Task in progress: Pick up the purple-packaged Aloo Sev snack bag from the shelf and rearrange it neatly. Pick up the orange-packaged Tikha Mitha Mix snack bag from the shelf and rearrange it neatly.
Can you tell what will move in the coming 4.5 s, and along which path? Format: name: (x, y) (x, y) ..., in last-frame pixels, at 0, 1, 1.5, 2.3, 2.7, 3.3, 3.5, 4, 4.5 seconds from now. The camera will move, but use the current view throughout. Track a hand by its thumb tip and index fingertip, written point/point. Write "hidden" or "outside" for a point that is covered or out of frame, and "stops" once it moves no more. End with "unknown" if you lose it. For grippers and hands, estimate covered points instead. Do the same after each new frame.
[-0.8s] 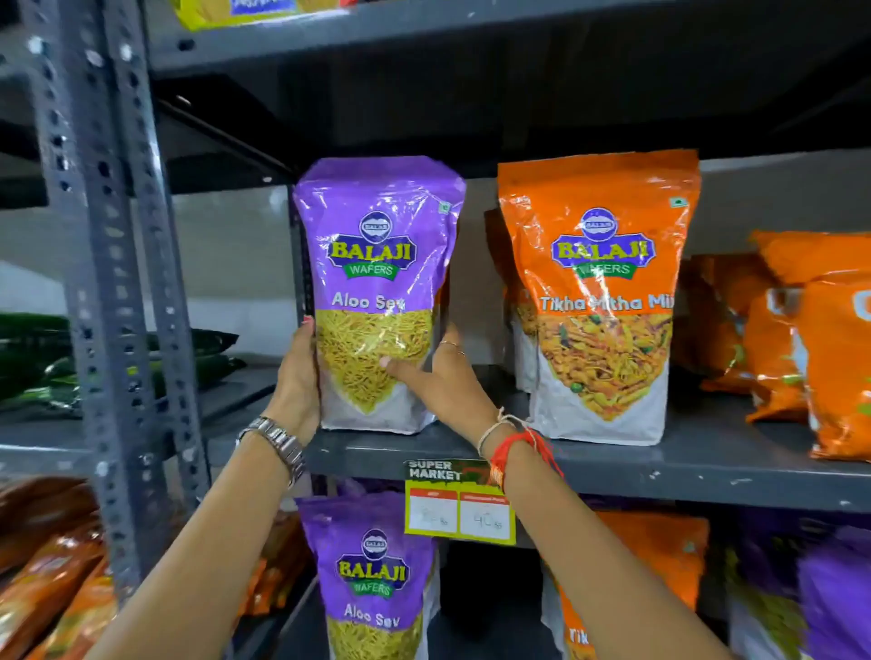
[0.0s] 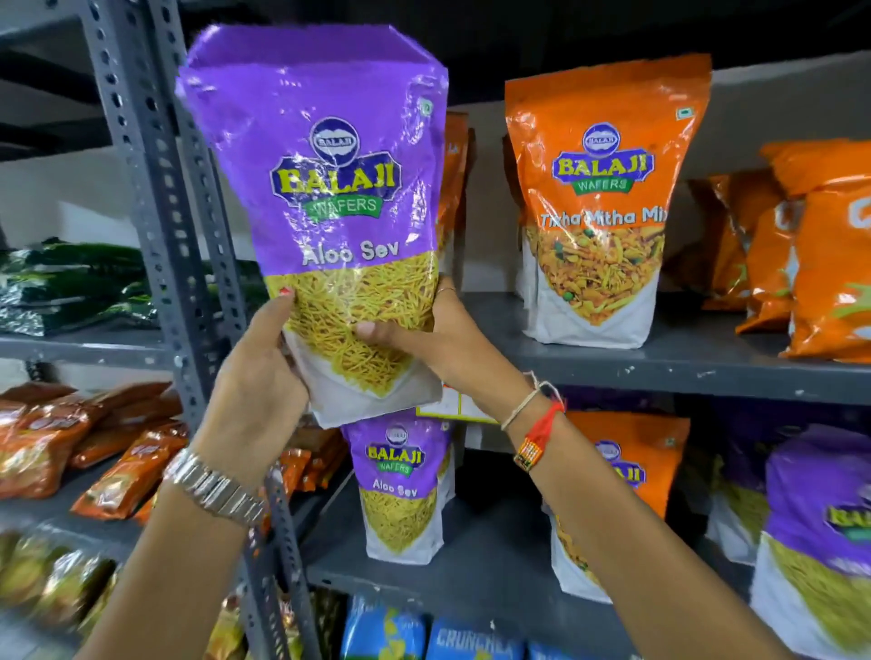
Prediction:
purple Balaji Aloo Sev bag: (338, 229) (465, 503) (474, 491) (476, 507) stops
orange Balaji Tikha Mitha Mix bag: (619, 497) (619, 497) (619, 497) (610, 505) (620, 520) (553, 317) (492, 238) (397, 199) (389, 220)
left hand: (297, 295)/(335, 286) (484, 581)/(442, 536) (481, 563)/(427, 524) (588, 548)/(571, 521) (593, 575)/(577, 545) (518, 385)/(522, 373) (456, 292)/(460, 286) (366, 211)/(368, 235) (356, 234)/(355, 255)
right hand: (355, 329)/(401, 276) (490, 576)/(499, 519) (503, 555)/(521, 514) (602, 570)/(642, 547) (614, 601)/(661, 572) (558, 425)/(625, 386) (493, 327)/(557, 305) (387, 242)/(436, 241) (370, 257)/(424, 252)

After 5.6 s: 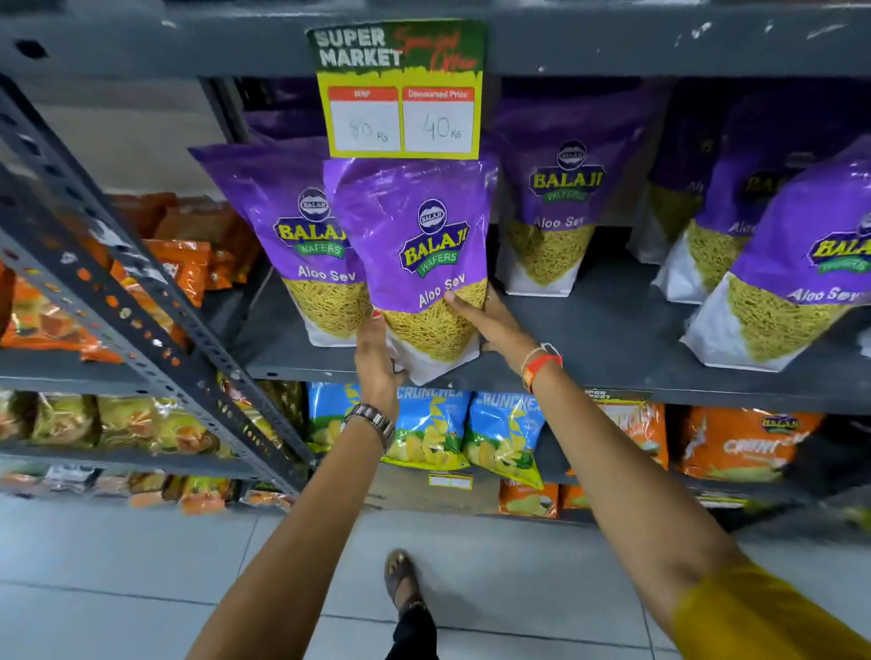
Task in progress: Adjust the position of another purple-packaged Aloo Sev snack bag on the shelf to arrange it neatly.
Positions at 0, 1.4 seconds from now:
purple Balaji Aloo Sev bag: (425, 272) (570, 257)
left hand: (380, 312)/(393, 319) (517, 275)/(525, 279)
right hand: (450, 299)/(456, 279) (571, 289)/(588, 280)

